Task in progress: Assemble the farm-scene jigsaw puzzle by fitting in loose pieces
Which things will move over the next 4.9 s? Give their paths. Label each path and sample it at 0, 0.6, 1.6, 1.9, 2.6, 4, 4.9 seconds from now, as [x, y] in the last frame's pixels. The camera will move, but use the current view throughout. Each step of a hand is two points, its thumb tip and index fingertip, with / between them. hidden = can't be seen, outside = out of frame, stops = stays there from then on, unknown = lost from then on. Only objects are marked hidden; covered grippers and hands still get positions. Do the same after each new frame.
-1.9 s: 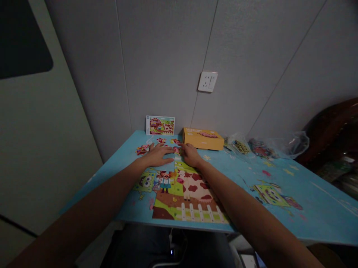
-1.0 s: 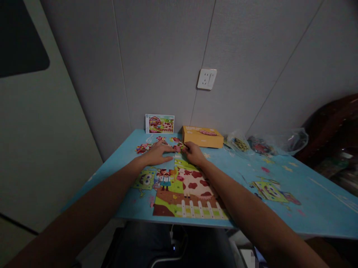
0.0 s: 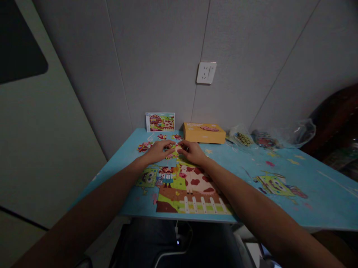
green and cream puzzle piece: [174, 150] [174, 142] [172, 159] [156, 182] [151, 185] [174, 150] [192, 143]
left hand: [174, 149]/[176, 144] [170, 145]/[169, 141] [170, 156]/[165, 159] [155, 180]/[147, 180] [151, 182]/[142, 181] [174, 150]/[172, 153] [156, 142]/[153, 137]
right hand: [179, 150]/[178, 146] [176, 152]/[181, 155] [178, 152]/[181, 154] [178, 152]/[182, 154] [178, 152]/[181, 154] [177, 151]/[179, 152] [197, 143]/[198, 140]

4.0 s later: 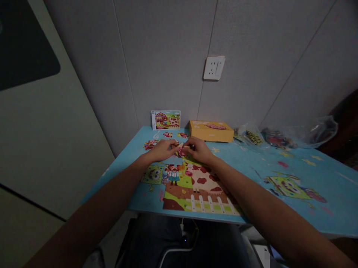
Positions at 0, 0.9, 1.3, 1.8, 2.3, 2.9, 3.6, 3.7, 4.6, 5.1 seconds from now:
green and cream puzzle piece: [180, 148] [198, 141] [200, 145] hidden hidden hidden hidden hidden hidden hidden
pale blue puzzle piece with red roof edge: hidden [163, 144] [162, 143] [174, 139] [194, 142] [190, 141] hidden hidden hidden hidden
teal, red and white puzzle piece: hidden hidden hidden hidden hidden [160, 134] [179, 149] [178, 149] [184, 142] [195, 151]
pink and red puzzle piece: hidden hidden hidden hidden hidden hidden [173, 138] [174, 138] [175, 137] [153, 132]
left hand: [180, 148]/[178, 151] [162, 140]/[158, 135] [166, 146]/[160, 140] [175, 145]/[174, 129] [149, 133]/[145, 132] [159, 137]/[156, 140] [174, 145]/[181, 142] [173, 145]/[180, 140] [174, 139]/[174, 131] [158, 133]/[159, 131]
right hand: [183, 149]/[185, 150] [203, 142]/[204, 138] [204, 144]/[207, 141] [186, 143]/[185, 144] [199, 140]/[200, 144] [194, 142]/[195, 145] [185, 145]/[189, 150] [184, 147]/[189, 150] [187, 143]/[191, 145] [194, 145]/[193, 147]

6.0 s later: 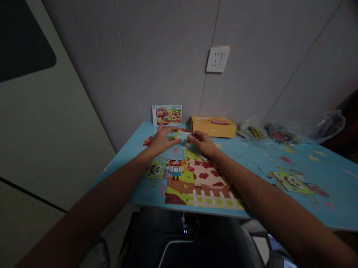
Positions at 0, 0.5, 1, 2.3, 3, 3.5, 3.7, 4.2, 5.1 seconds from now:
light blue and green puzzle piece: [182, 137] [194, 137] [194, 142] hidden hidden hidden hidden hidden hidden
yellow puzzle piece with red stripe: hidden [159, 140] [162, 138] [186, 139] [190, 143] [191, 145] [191, 145] [191, 145] hidden
red barn puzzle piece: hidden hidden hidden [152, 139] [152, 139] [150, 135] [144, 127] [152, 136] [152, 138]
left hand: [178, 138]/[177, 129] [153, 129]/[158, 126] [166, 141]/[161, 136] [182, 144]/[183, 146] [154, 136]/[149, 136] [151, 132]/[151, 132] [144, 124]/[145, 123] [154, 138]/[154, 137] [173, 143]/[174, 142]
right hand: [189, 138]/[188, 138] [199, 133]/[200, 136] [195, 141]/[194, 144] [189, 136]/[191, 141] [193, 136]/[194, 143] [194, 142]/[195, 147] [195, 141]/[195, 146] [195, 141]/[196, 145] [201, 143]/[196, 142]

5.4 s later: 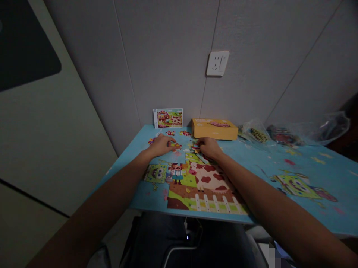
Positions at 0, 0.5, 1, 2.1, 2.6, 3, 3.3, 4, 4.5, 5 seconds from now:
red puzzle piece with farmer's hat: [186, 133] [186, 133] [186, 132] [188, 140] [180, 150] [180, 155] [178, 157] stops
left hand: [179, 148]/[176, 143] [179, 150]/[178, 145] [187, 135]/[187, 131] [183, 149]/[182, 148] [177, 142]/[178, 144] [181, 158]/[178, 157] [179, 157]/[173, 158] [179, 157]/[172, 160] [179, 158]/[173, 158] [178, 161]/[176, 156]
right hand: [202, 147]/[197, 146] [201, 148]/[196, 146] [201, 148]/[196, 146] [192, 138]/[191, 140] [184, 147]/[182, 147] [182, 154]/[180, 153] [182, 156]/[180, 154] stops

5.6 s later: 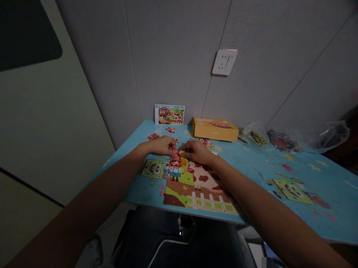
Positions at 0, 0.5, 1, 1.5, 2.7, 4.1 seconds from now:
left hand: [176, 157]/[174, 153] [176, 158]/[174, 153] [176, 158]/[174, 153] [176, 158]/[174, 153] [174, 153]/[174, 152] [175, 144]/[169, 138]
right hand: [181, 155]/[180, 152] [181, 155]/[180, 151] [186, 150]/[182, 150] [192, 147]/[191, 149] [199, 144]/[197, 144] [195, 147]/[194, 143]

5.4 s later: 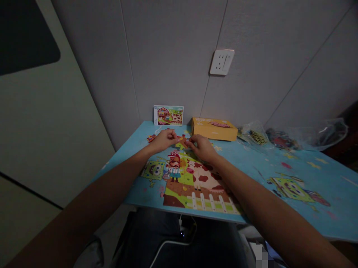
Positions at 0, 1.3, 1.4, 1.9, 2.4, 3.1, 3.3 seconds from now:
red barn puzzle piece: [152, 138] [152, 138] [152, 138] [152, 138] [152, 138] [154, 128] hidden
orange and green puzzle piece: [182, 141] [180, 144] [180, 144] [178, 145] [177, 139] [174, 140] [174, 140]
left hand: [180, 141]/[175, 139] [178, 145]/[181, 140] [177, 145]/[180, 140] [174, 145]/[177, 141] [173, 138]/[172, 135] [157, 130]/[156, 127] [162, 140]/[161, 137]

